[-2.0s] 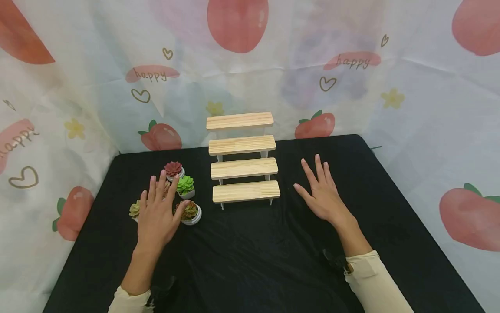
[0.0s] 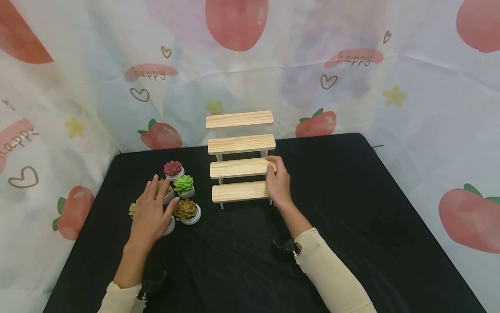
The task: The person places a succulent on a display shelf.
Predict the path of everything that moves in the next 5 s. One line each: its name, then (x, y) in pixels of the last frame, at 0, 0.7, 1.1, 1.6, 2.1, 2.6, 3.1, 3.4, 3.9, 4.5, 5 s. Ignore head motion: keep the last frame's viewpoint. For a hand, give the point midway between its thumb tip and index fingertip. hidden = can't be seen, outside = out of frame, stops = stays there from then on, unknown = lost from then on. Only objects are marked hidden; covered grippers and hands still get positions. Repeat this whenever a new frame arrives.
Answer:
left hand: (184, 188) (172, 170) (174, 168) (177, 167) stops

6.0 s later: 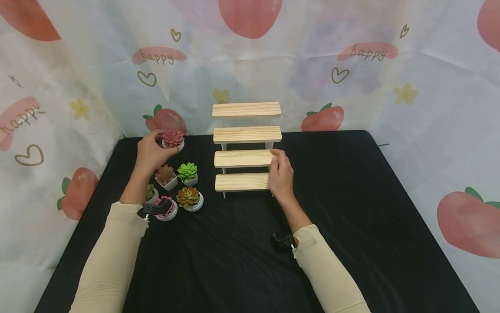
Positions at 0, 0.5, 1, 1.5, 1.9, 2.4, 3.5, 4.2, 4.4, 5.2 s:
dark red succulent in round white pot: (173, 140) (178, 132) (186, 126) (191, 120) (198, 116) (205, 110) (214, 105) (221, 102) (223, 102) (229, 101)
left hand: (184, 140) (189, 132) (196, 125) (203, 121) (209, 116) (216, 111) (226, 105) (232, 104) (233, 103) (239, 103)

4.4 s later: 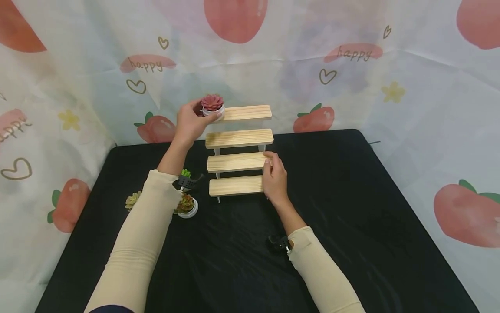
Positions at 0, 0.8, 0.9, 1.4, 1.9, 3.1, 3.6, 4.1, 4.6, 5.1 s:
left hand: (223, 107) (229, 106) (229, 107) (228, 106) (228, 107) (216, 116) (201, 133) (183, 149) (172, 159) (163, 171)

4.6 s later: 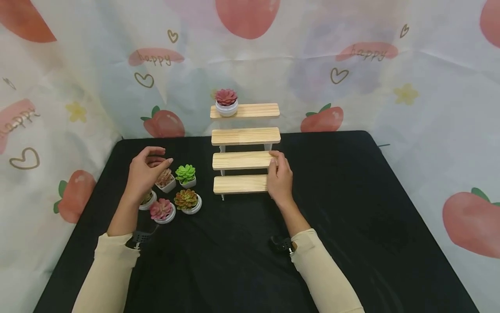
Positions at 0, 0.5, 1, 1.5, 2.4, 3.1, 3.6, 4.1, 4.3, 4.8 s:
pink succulent in round white pot: (163, 211) (163, 211) (163, 211) (163, 211) (161, 211) (161, 211) (162, 210) (161, 209) (158, 206) (158, 197)
left hand: (178, 155) (168, 167) (173, 182) (175, 194) (175, 206) (173, 209) (173, 209) (173, 208) (171, 206) (170, 197)

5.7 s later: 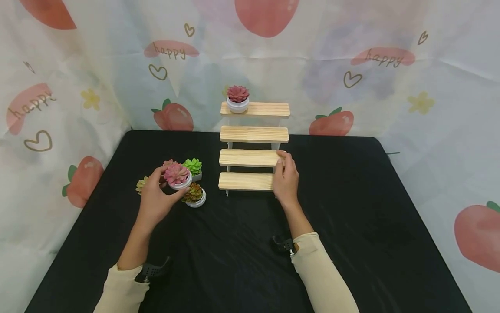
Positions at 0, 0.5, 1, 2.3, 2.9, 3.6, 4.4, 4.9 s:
pink succulent in round white pot: (177, 176) (197, 172) (215, 170) (241, 155) (247, 145) (250, 142) (251, 135) (254, 131)
left hand: (190, 178) (210, 174) (227, 171) (252, 156) (258, 148) (262, 145) (264, 138) (268, 134)

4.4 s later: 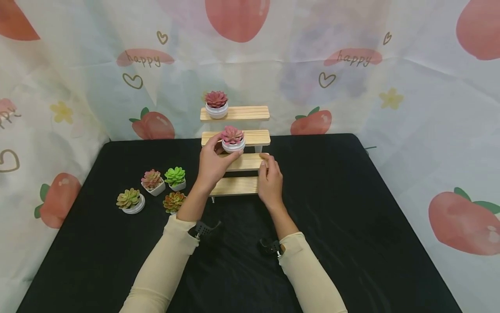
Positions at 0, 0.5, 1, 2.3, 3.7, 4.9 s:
pink succulent in round white pot: (232, 139) (235, 135) (238, 131) (244, 121) (250, 110) (252, 104)
left hand: (245, 142) (249, 138) (250, 133) (255, 124) (261, 114) (262, 109)

